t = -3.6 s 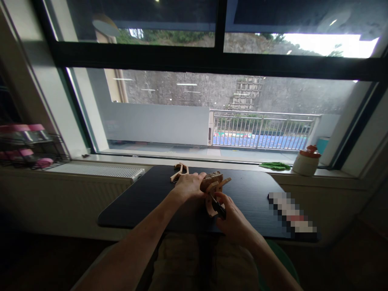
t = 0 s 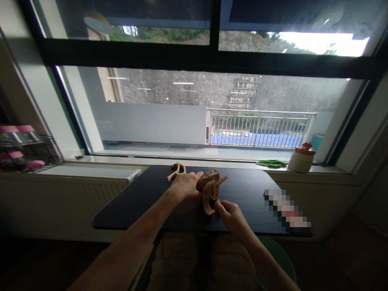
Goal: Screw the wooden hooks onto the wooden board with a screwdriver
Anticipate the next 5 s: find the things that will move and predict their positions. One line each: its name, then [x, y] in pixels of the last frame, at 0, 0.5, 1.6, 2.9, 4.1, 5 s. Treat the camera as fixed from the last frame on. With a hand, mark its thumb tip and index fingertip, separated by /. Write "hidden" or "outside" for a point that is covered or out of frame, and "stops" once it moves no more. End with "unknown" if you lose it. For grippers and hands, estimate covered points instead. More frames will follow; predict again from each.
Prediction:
right hand: [217, 202]/[218, 214] [218, 206]/[219, 210] [215, 205]/[216, 213] [222, 210]/[218, 205] [219, 209]/[218, 203] [220, 208]/[219, 201]

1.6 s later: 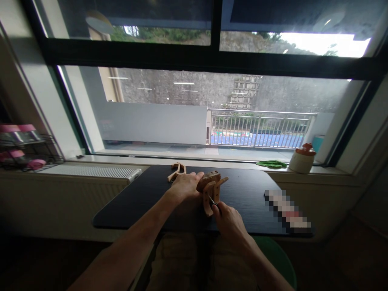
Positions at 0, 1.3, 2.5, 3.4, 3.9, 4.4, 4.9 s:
right hand: [216, 205]/[216, 213] [222, 210]/[218, 205] [219, 209]/[218, 203] [220, 208]/[219, 202] [221, 206]/[219, 203] [217, 205]/[218, 198] [223, 219]/[217, 205]

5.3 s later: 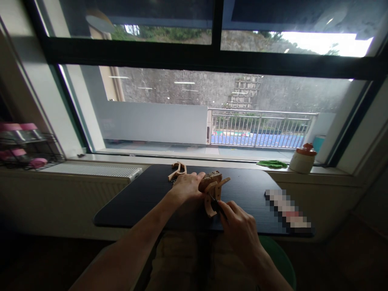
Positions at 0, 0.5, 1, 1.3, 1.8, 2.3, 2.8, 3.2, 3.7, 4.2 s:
right hand: [226, 213]/[218, 203] [223, 211]/[221, 208] [224, 210]/[224, 210] [224, 209]/[224, 214] [223, 209]/[223, 208] [224, 207]/[224, 210] [225, 210]/[224, 207] [223, 208]/[224, 212] [226, 215]/[223, 207] [223, 211]/[225, 211]

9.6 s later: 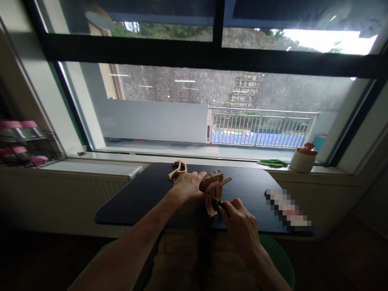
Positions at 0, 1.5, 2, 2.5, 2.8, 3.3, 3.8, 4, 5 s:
black-handled screwdriver: [221, 205] [222, 208] [222, 208] [224, 208] [220, 207] [221, 207] [222, 207] [220, 203] [224, 196]
left hand: [210, 194]/[206, 179] [209, 194]/[205, 179] [211, 194]/[205, 179] [210, 193]/[205, 179] [210, 194]/[205, 179] [211, 194]/[205, 179] [210, 194]/[205, 179] [209, 194]/[205, 177] [210, 185]/[208, 171]
right hand: [226, 209]/[223, 207] [228, 212]/[225, 208] [228, 217]/[224, 201] [228, 214]/[226, 210] [227, 212]/[222, 207] [226, 213]/[224, 210] [227, 212]/[226, 211] [227, 208]/[224, 205] [229, 202]/[226, 196]

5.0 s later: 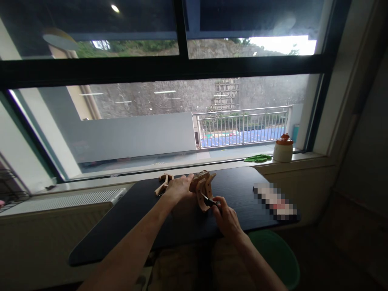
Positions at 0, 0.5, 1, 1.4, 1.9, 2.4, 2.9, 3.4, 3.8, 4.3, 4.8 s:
black-handled screwdriver: [212, 202] [215, 204] [216, 204] [217, 201] [219, 200] [218, 204] stops
right hand: [217, 207]/[214, 201] [217, 207]/[214, 202] [219, 208]/[216, 203] [222, 208]/[220, 200] [224, 207]/[222, 196] [220, 209]/[220, 205] [219, 210]/[220, 206] [219, 211]/[218, 206] [221, 209]/[220, 200] [221, 211]/[220, 204] [221, 210]/[220, 206]

